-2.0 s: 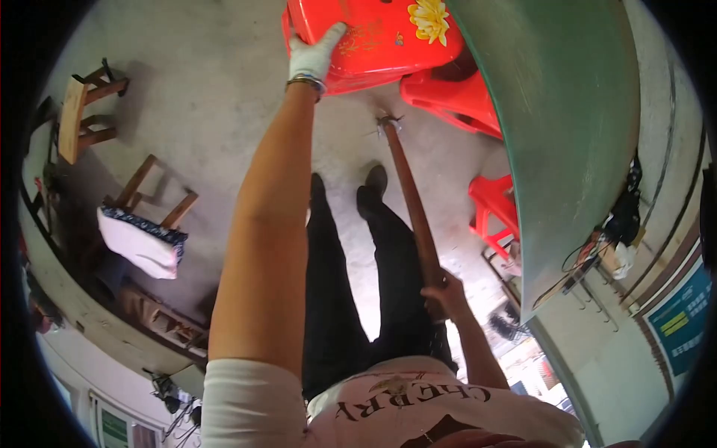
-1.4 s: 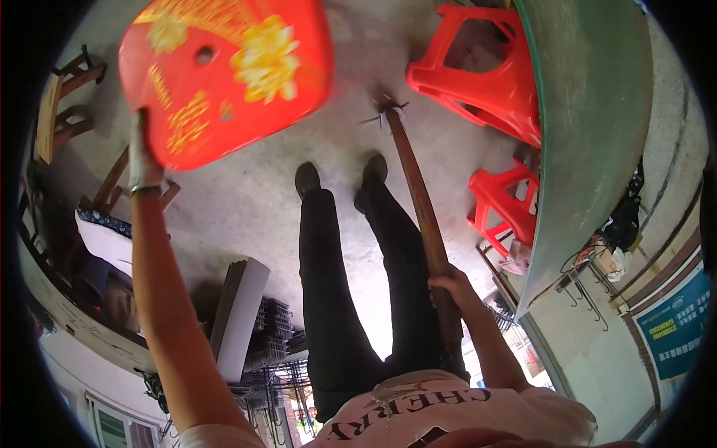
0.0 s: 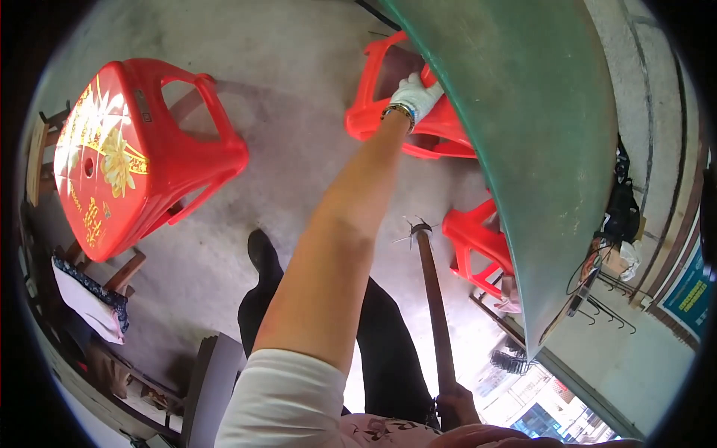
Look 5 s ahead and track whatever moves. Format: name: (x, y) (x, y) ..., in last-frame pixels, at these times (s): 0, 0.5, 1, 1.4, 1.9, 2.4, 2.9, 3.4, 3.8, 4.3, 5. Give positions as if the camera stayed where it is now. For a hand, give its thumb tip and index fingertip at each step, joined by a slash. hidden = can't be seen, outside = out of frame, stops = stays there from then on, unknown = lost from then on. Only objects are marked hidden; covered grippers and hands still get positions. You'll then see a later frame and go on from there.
red plastic stool with yellow flowers: (140, 157) (140, 157) (140, 157) (140, 157) (140, 157) (140, 157) (140, 157) (140, 157) (140, 157) (140, 157) (168, 142)
red plastic stool with yellow flowers: (409, 103) (350, 182) (339, 258) (334, 242) (344, 226) (347, 226) (348, 225) (343, 222) (340, 206) (399, 150) (399, 150)
wooden stick with magnet head: (438, 319) (453, 331) (454, 237) (432, 130) (391, 63) (384, 46) (415, 79) (406, 121) (376, 149) (353, 215) (312, 173)
small bunch of metal rods: (418, 231) (418, 189) (416, 132) (372, 55) hidden hidden hidden (318, 20) (233, 6) (167, 23) (211, 68)
left hand: (444, 94)/(421, 74) (264, 220)/(283, 207) (241, 283)/(252, 288) (246, 276)/(259, 288) (265, 257)/(278, 272) (259, 257)/(273, 269) (261, 260)/(271, 256) (258, 260)/(269, 258) (309, 240)/(271, 220) (202, 238)/(204, 245) (107, 213)/(111, 225)
right hand: (439, 399)/(441, 393) (451, 408)/(455, 399) (458, 288)/(459, 292) (437, 159)/(441, 166) (396, 103)/(404, 105) (386, 57)/(383, 68) (419, 104)/(421, 109) (437, 204)/(441, 190) (460, 341)/(459, 291) (456, 432)/(453, 387) (372, 287)/(381, 271)

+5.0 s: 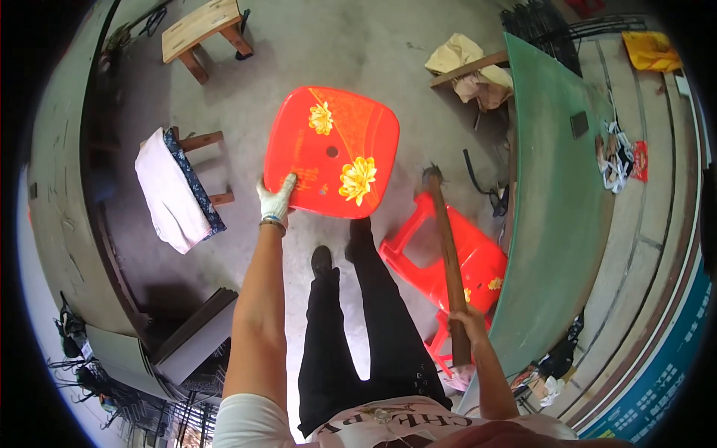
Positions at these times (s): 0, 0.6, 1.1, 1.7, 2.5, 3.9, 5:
red plastic stool with yellow flowers: (333, 151) (416, 105) (414, 98) stops
wooden stick with magnet head: (450, 263) (415, 266) (347, 294) (170, 363) (66, 261) (53, 159) (54, 146)
small bunch of metal rods: (431, 175) (339, 219) (251, 264) (113, 367) (41, 294) (40, 180) (129, 179)
left hand: (294, 176)/(267, 175) (370, 157)/(365, 150) (279, 366)/(280, 360) (133, 361)/(137, 333) unknown
right hand: (453, 314)/(454, 311) (451, 319)/(452, 314) (414, 334)/(411, 318) (298, 445)/(257, 399) (91, 286)/(82, 267) (51, 135)/(49, 129) (45, 156)/(50, 147)

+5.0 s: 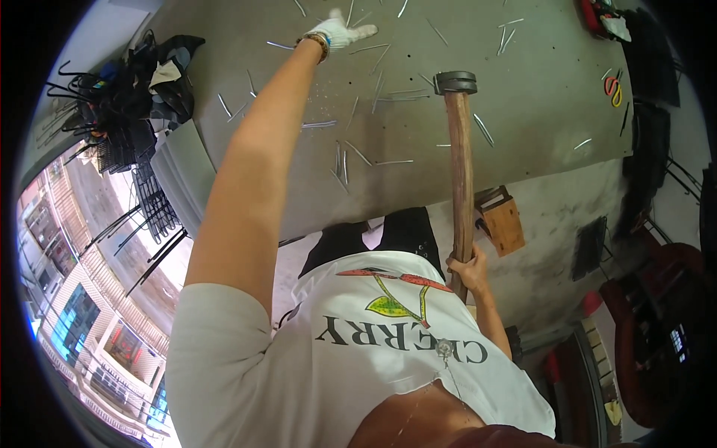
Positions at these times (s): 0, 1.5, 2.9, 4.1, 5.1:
wooden stick with magnet head: (462, 185) (283, 261) (225, 297) (172, 260) (130, 212)
left hand: (364, 29)/(338, 21) (324, 320)/(327, 315) (302, 341)/(309, 338) (169, 297)/(171, 297) (114, 221)/(116, 221)
right hand: (450, 260)/(456, 249) (316, 273)/(311, 252) (226, 300)/(228, 294) (173, 269)/(179, 265) (128, 221)/(133, 221)

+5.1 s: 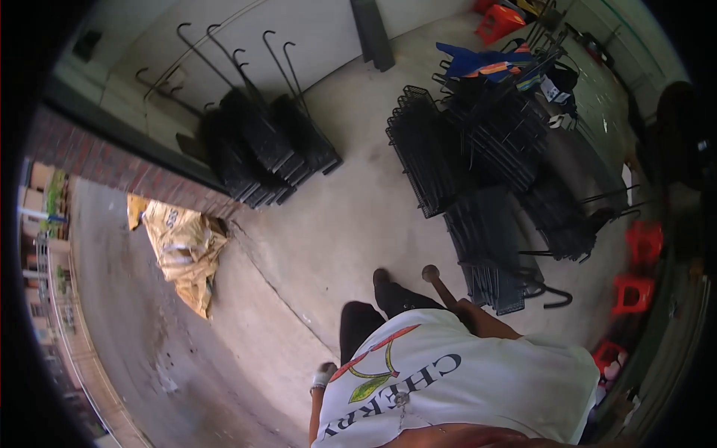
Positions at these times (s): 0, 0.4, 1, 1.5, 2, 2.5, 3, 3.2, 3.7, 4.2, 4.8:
wooden stick with magnet head: (445, 293) (411, 251) (388, 106) (402, 67) (431, 55) (448, 56) (425, 29) (422, 21) (441, 38) (447, 33) (427, 14)
left hand: (335, 361)/(335, 361) (287, 297)/(284, 298) (330, 87)/(329, 88) (358, 14)/(356, 14) outside outside outside outside outside outside outside
right hand: (443, 314)/(450, 313) (416, 276)/(422, 279) (388, 119)/(397, 121) (397, 72)/(406, 79) (424, 57)/(427, 60) (442, 52)/(445, 57) (421, 25)/(421, 28) (420, 19)/(420, 22) (438, 35)/(439, 40) (442, 29)/(445, 35) (425, 10)/(426, 15)

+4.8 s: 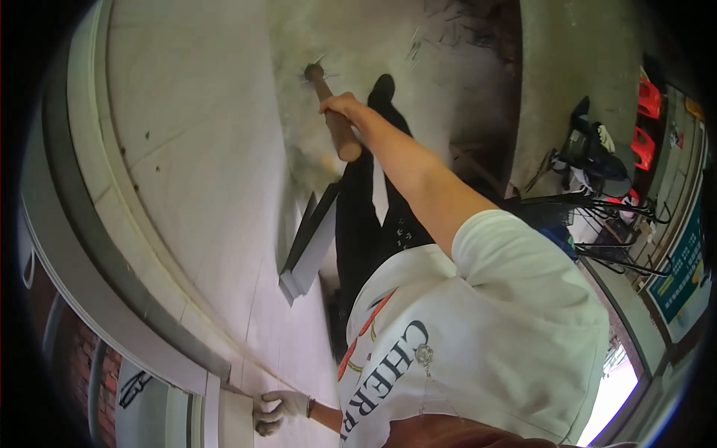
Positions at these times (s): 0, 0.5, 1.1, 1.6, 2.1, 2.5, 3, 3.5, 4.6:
wooden stick with magnet head: (333, 112) (452, 70) (487, 44) (484, 28) outside outside outside outside hidden
red plastic stool with yellow flowers: (458, 33) (458, 33) (458, 33) outside outside outside outside outside hidden
large bunch of metal rods: (454, 31) (454, 31) (454, 31) (454, 31) outside outside outside outside outside
left hand: (263, 401)/(256, 416) (292, 356)/(276, 354) (313, 40)/(307, 49) outside outside outside outside outside outside
right hand: (321, 109)/(329, 112) (442, 69)/(450, 69) (488, 38)/(483, 43) (479, 30)/(478, 34) outside (435, 5)/(435, 7) outside outside unknown

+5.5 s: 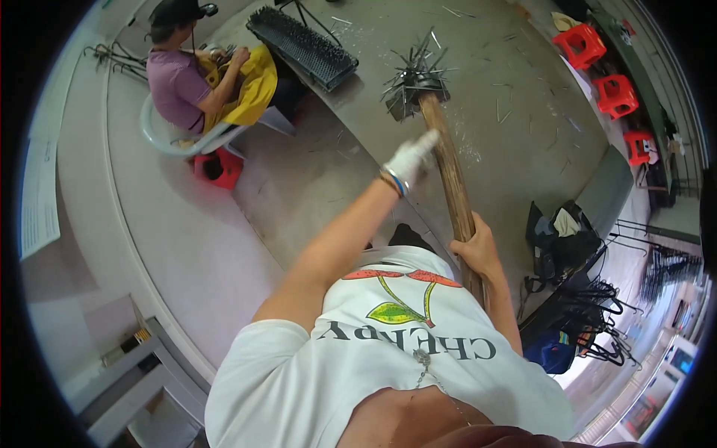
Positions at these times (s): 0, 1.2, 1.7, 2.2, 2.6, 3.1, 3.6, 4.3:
wooden stick with magnet head: (454, 185) (426, 101) (411, 123) (407, 126) (399, 137) (402, 137) (392, 151) (401, 152)
large bunch of metal rods: (414, 78) (404, 34) (390, 35) (394, 40) stops
left hand: (437, 135)/(440, 141) (410, 35)/(408, 45) (395, 35)/(374, 35) (417, 74)/(416, 86) (405, 58)/(404, 66) (414, 102)/(412, 100) (421, 53)/(409, 62) (396, 115)/(389, 121)
right hand: (454, 244)/(461, 219) (443, 151)/(455, 133) (413, 174)/(427, 161) (418, 181)/(433, 159) (404, 190)/(419, 173) (409, 195)/(423, 174) (389, 212)/(408, 196) (383, 208)/(403, 198)

